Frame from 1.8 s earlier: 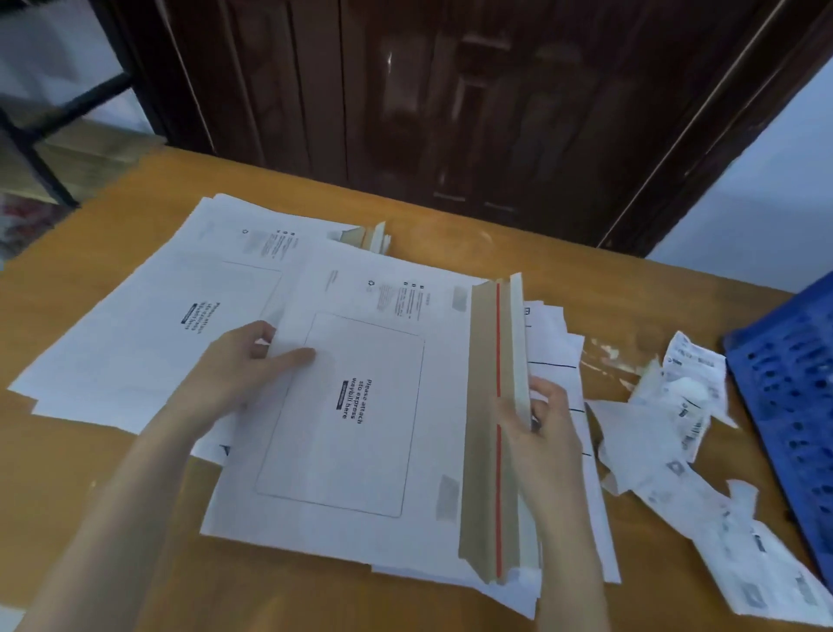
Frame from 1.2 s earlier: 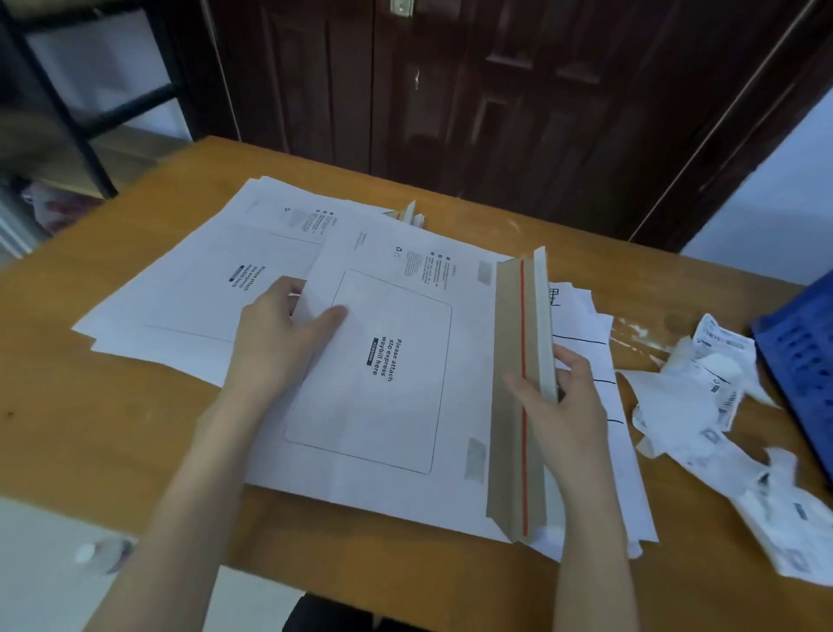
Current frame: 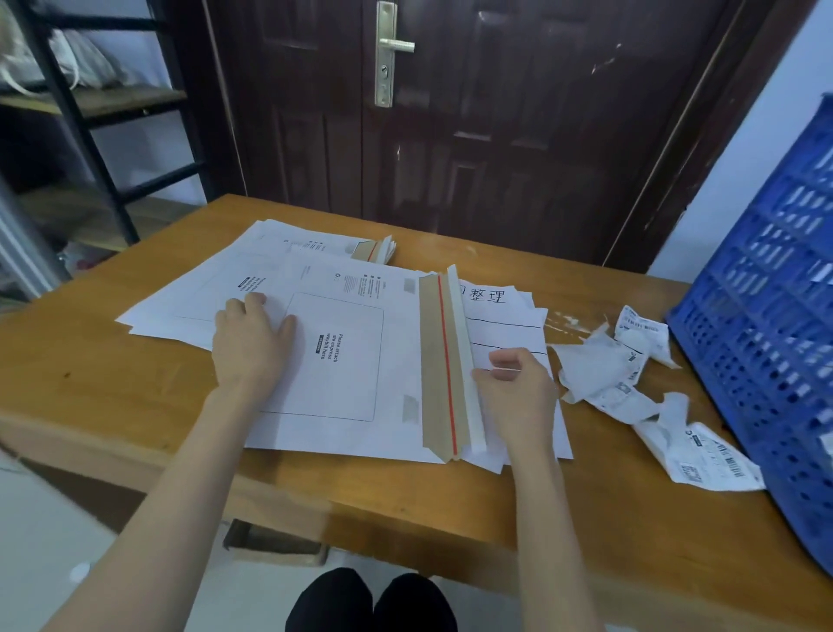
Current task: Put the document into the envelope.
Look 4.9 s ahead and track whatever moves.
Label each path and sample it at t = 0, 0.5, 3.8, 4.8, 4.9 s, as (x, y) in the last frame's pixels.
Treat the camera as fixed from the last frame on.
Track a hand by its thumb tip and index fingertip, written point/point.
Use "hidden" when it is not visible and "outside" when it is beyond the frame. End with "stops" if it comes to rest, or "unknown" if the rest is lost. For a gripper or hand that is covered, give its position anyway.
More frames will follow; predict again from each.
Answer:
white cardboard envelope: (349, 354) (339, 363) (307, 320) (272, 318) (272, 318)
handwritten lined document: (501, 345) (501, 345) (501, 345) (468, 365) (468, 362)
left hand: (288, 313)/(256, 297) (451, 377)/(429, 326) (306, 318)/(350, 297) (287, 305)/(315, 291) (288, 305)/(315, 292)
right hand: (480, 367)/(493, 353) (502, 392)/(561, 372) (354, 313)/(341, 307) (470, 375)/(543, 347) (493, 381)/(547, 336)

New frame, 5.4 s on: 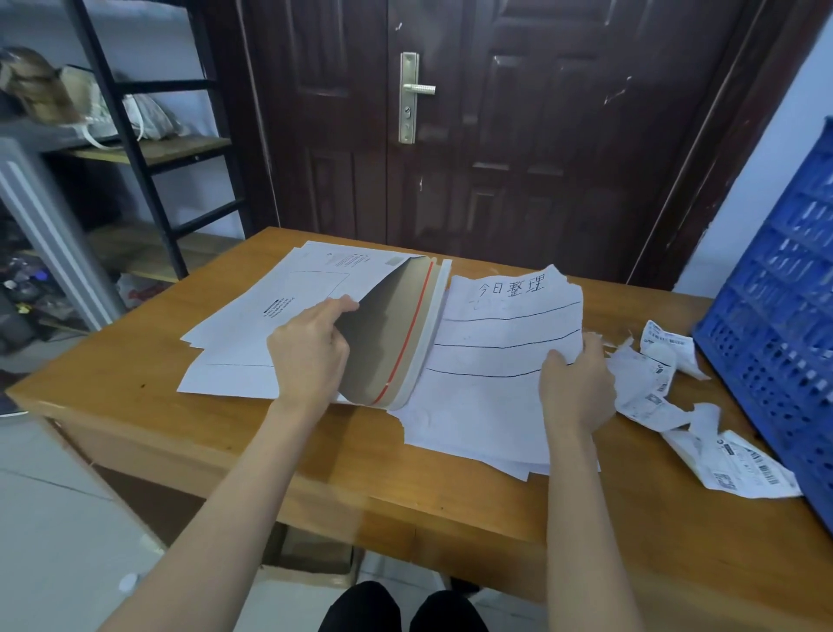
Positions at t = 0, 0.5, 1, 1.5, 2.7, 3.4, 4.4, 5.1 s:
white cardboard envelope: (310, 326) (286, 323) (281, 322) (296, 334) (354, 350) (363, 351) (371, 370) (431, 380)
handwritten lined document: (495, 365) (477, 346) (449, 346) (439, 341) (440, 342) (434, 341) hidden hidden
left hand: (332, 318)/(348, 305) (317, 318)/(335, 305) (324, 324)/(351, 314) (330, 330)/(363, 310) (395, 341)/(419, 315) (406, 347)/(431, 323) (322, 354)/(284, 342) (390, 390)/(382, 432)
right hand: (564, 355)/(576, 338) (538, 355)/(539, 351) (525, 319)/(522, 305) (511, 317)/(512, 299) (421, 378)/(417, 362) (419, 384)/(414, 389) (463, 370)/(497, 356) (513, 330)/(490, 321)

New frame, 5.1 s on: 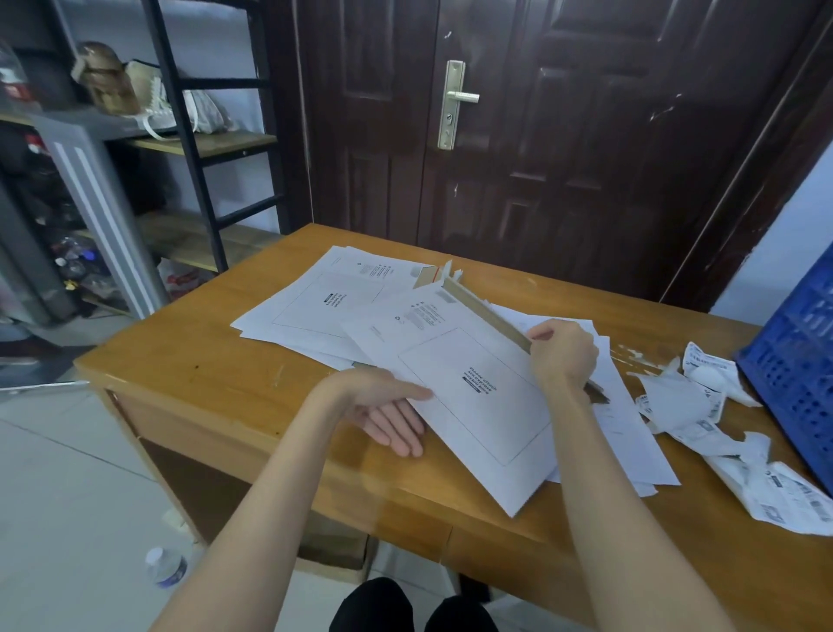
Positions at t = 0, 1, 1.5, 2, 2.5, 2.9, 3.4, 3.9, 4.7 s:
white cardboard envelope: (469, 384) (501, 410) (523, 420) (529, 425) stops
left hand: (435, 390)/(423, 431) (448, 395)/(421, 350) (402, 339)/(413, 311) (444, 359)/(435, 356) (448, 363)/(442, 332) (449, 365)/(444, 344) (448, 365)/(438, 343) stops
right hand: (556, 342)/(532, 331) (513, 349)/(513, 320) (524, 359)/(519, 344) (523, 361)/(517, 350) (545, 359)/(536, 340) (567, 376)/(577, 379) (561, 383)/(583, 380) (570, 375)/(585, 371) (569, 373)/(589, 370)

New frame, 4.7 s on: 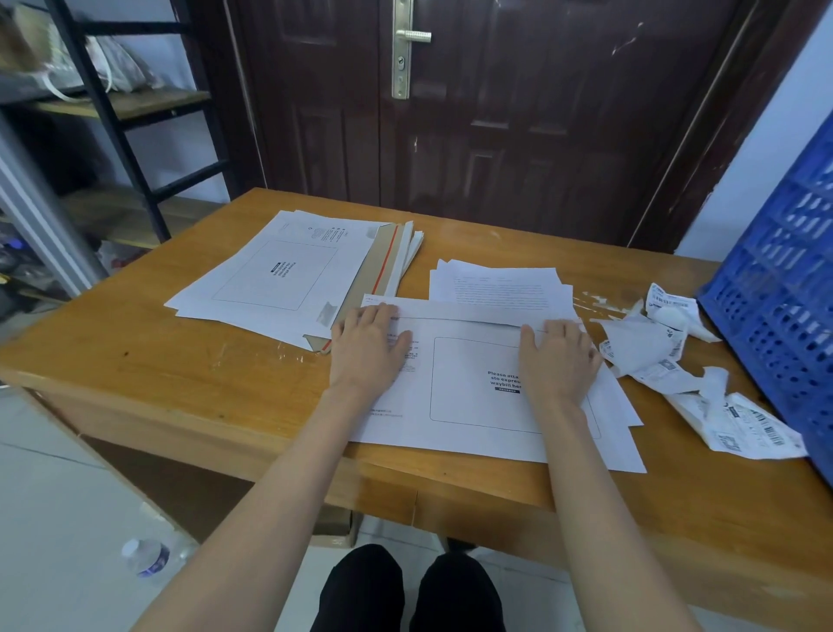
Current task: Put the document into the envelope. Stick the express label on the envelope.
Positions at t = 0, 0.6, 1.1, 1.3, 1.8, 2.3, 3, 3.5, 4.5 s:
white cardboard envelope: (487, 384) (488, 383) (481, 379) (466, 376) stops
printed express label: (666, 377) (666, 377) (666, 377) (666, 377) (661, 368) (656, 361) (681, 327) (645, 339) (565, 356)
blank white paper scrap: (635, 344) (635, 344) (635, 344) (635, 344) (635, 344) (615, 322) (580, 288) hidden hidden
left hand: (405, 327)/(394, 306) (406, 326)/(395, 306) (381, 320)/(329, 312) (381, 340)/(326, 312) (596, 320)/(598, 328) (625, 353)/(622, 330) (611, 327)/(584, 294) (572, 330)/(573, 329) (547, 331)/(553, 338)
right hand: (532, 324)/(552, 320) (544, 319)/(556, 319) (486, 309)/(490, 295) (456, 330)/(468, 319) (644, 349)/(647, 331) (679, 378)/(670, 364) (715, 349)/(704, 342) (572, 334)/(578, 319) (554, 333)/(549, 330)

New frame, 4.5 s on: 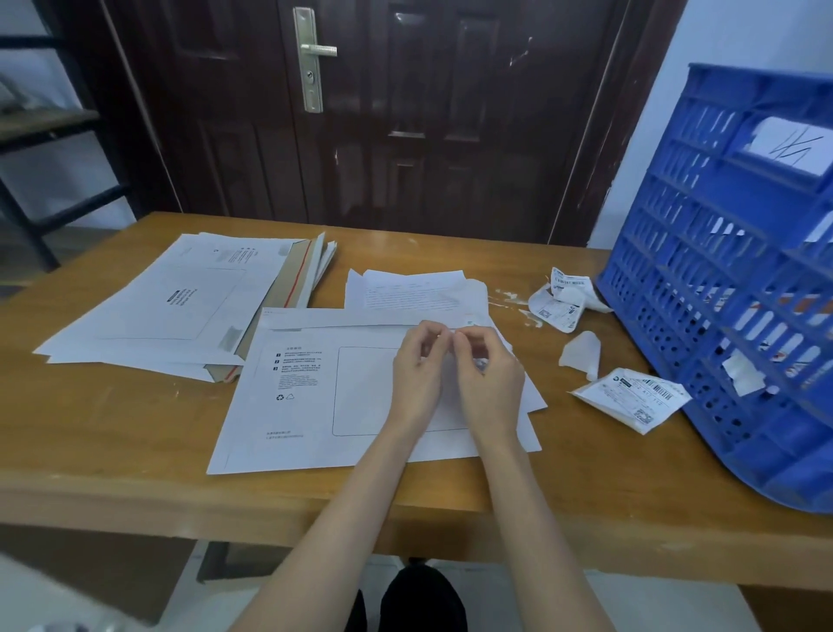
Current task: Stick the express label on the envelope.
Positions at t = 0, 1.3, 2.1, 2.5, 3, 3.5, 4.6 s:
printed express label: (471, 354) (459, 347) (463, 332) (455, 330) (459, 346) (457, 351) (470, 354)
left hand: (451, 332)/(458, 338) (464, 347)/(457, 355) (433, 325)/(438, 338) (431, 329)/(444, 359) (443, 332)/(453, 357) (446, 317)/(460, 337) (415, 323)/(433, 325)
right hand: (458, 333)/(454, 331) (480, 331)/(471, 334) (444, 349)/(452, 372) (464, 334)/(460, 361) (473, 319)/(460, 351) (460, 325)/(465, 334) (503, 325)/(497, 339)

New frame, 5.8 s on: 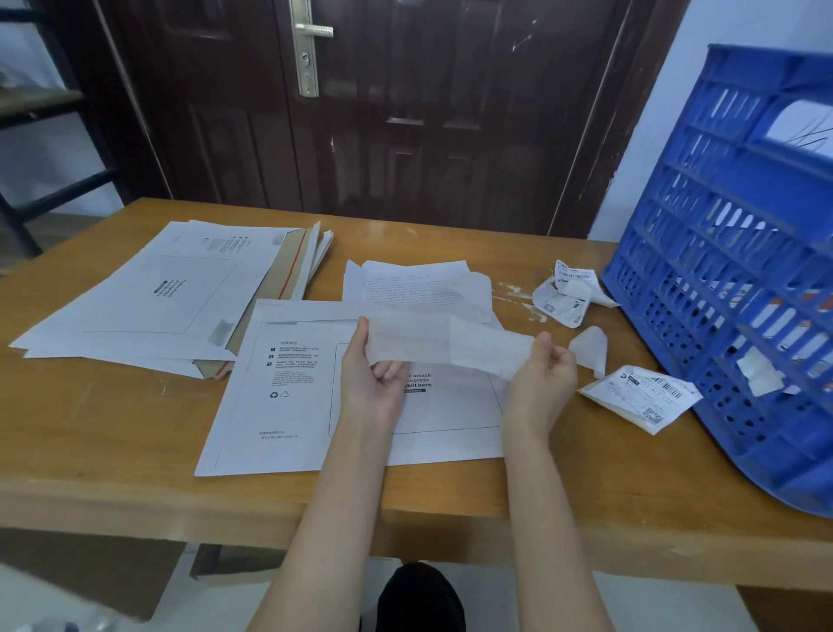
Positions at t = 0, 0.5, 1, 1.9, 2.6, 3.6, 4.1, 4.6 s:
printed express label: (492, 349) (493, 350) (522, 340) (570, 321) (582, 332) (390, 322) (385, 356) (396, 379)
peeled label backing strip: (406, 337) (398, 339) (363, 326) hidden hidden hidden hidden hidden
left hand: (369, 318)/(382, 315) (355, 318)/(358, 329) (340, 313)/(344, 320) (562, 313)/(584, 314) (524, 295)/(562, 304) (375, 328)/(393, 320) (373, 330)/(373, 334) (377, 343)/(367, 379)
right hand: (549, 333)/(534, 343) (557, 336)/(540, 342) (571, 333)/(555, 334) (648, 315)/(616, 298) (667, 329)/(630, 319) (351, 356)/(367, 326) (411, 338)/(430, 307) (411, 348)/(422, 348)

